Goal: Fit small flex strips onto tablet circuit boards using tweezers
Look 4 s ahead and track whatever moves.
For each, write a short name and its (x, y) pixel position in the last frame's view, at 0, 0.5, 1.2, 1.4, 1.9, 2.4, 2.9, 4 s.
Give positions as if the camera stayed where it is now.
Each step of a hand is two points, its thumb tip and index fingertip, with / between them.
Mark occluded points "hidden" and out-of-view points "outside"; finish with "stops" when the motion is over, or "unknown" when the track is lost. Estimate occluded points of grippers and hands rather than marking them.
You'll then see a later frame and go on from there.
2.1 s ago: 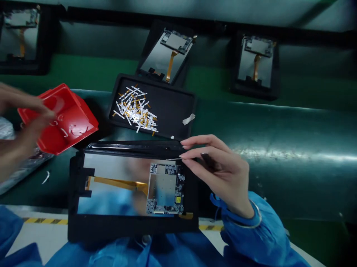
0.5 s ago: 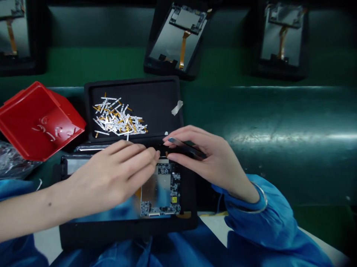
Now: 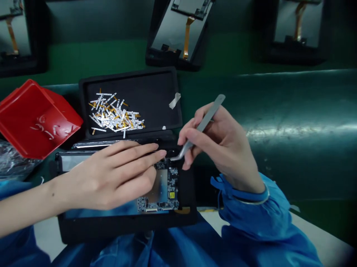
metal tweezers: (201, 128) (200, 126) (201, 129) (203, 129) (283, 203) (207, 238) (181, 253) (174, 241)
open tablet in black holder: (126, 189) (126, 189) (126, 189) (126, 189) (121, 185) (116, 178) (116, 179) (113, 181)
left hand: (143, 176)/(147, 176) (157, 166)/(166, 166) (142, 178)/(164, 167) (138, 176)/(166, 167) (142, 195)/(164, 187) (168, 211)/(164, 213) (170, 217)/(162, 215) (159, 219)/(163, 214)
right hand: (186, 128)/(200, 127) (175, 140)/(197, 131) (175, 141)/(196, 133) (175, 140)/(196, 131) (208, 210)/(213, 185) (181, 220)/(185, 222) (173, 223)/(170, 224) (174, 222)/(169, 220)

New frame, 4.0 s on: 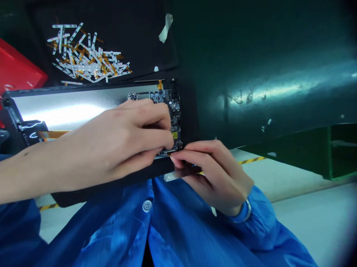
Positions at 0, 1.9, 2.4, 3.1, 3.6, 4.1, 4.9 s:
metal tweezers: (183, 174) hidden hidden outside (111, 44) (120, 27) hidden
open tablet in black holder: hidden hidden hidden (102, 153) (113, 146) stops

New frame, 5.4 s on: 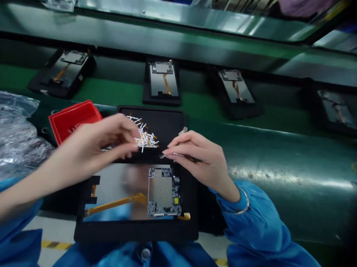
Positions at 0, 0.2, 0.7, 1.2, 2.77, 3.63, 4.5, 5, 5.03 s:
metal tweezers: (181, 156) (186, 162) hidden hidden (211, 148) (197, 142) (205, 205) (210, 245) (210, 246)
open tablet in black holder: (136, 195) (136, 195) (136, 195) (136, 195) (136, 195) (136, 195) (139, 194) (133, 187) (133, 187)
small white flex strip: (166, 155) (166, 159) (165, 160) (164, 162) (171, 164) (170, 162) (171, 164) stops
right hand: (171, 154)/(164, 157) (175, 160)/(166, 160) (174, 163)/(162, 162) (179, 163)/(162, 158) (216, 137)/(206, 147) (181, 147)/(198, 144) unknown

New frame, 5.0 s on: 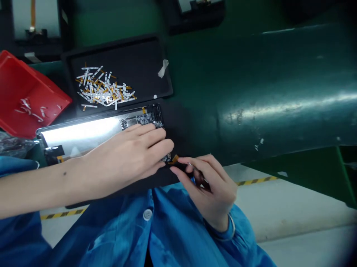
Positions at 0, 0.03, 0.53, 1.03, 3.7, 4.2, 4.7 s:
metal tweezers: (200, 178) (200, 179) (174, 187) (172, 190) (171, 180) (186, 184) (192, 187)
open tablet in black holder: (112, 151) (112, 151) (109, 148) (109, 145) (110, 143) (106, 146) (105, 148)
left hand: (164, 158)/(159, 160) (164, 158)/(159, 160) (146, 155)/(142, 156) (148, 155)/(145, 155) (145, 155)/(153, 159) (140, 167)/(158, 164) (148, 167)/(158, 162)
right hand: (176, 167)/(180, 163) (175, 167)/(179, 163) (171, 172)/(165, 170) (169, 172)/(165, 170) (164, 166)/(163, 164) (167, 167)/(168, 166) (169, 166)/(172, 166)

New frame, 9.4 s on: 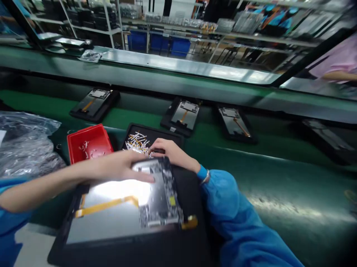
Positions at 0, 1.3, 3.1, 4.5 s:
metal tweezers: hidden (171, 144) (169, 189) (183, 176)
open tablet in black holder: (126, 208) (131, 228) stops
small white flex strip: hidden (160, 144) (152, 187) (159, 189)
left hand: (154, 175)/(147, 169) (137, 172)/(143, 168) (108, 171)/(115, 169) (147, 200)/(158, 194)
right hand: (145, 154)/(144, 150) (160, 146)/(163, 148) (165, 187)/(156, 187) (181, 161)/(182, 174)

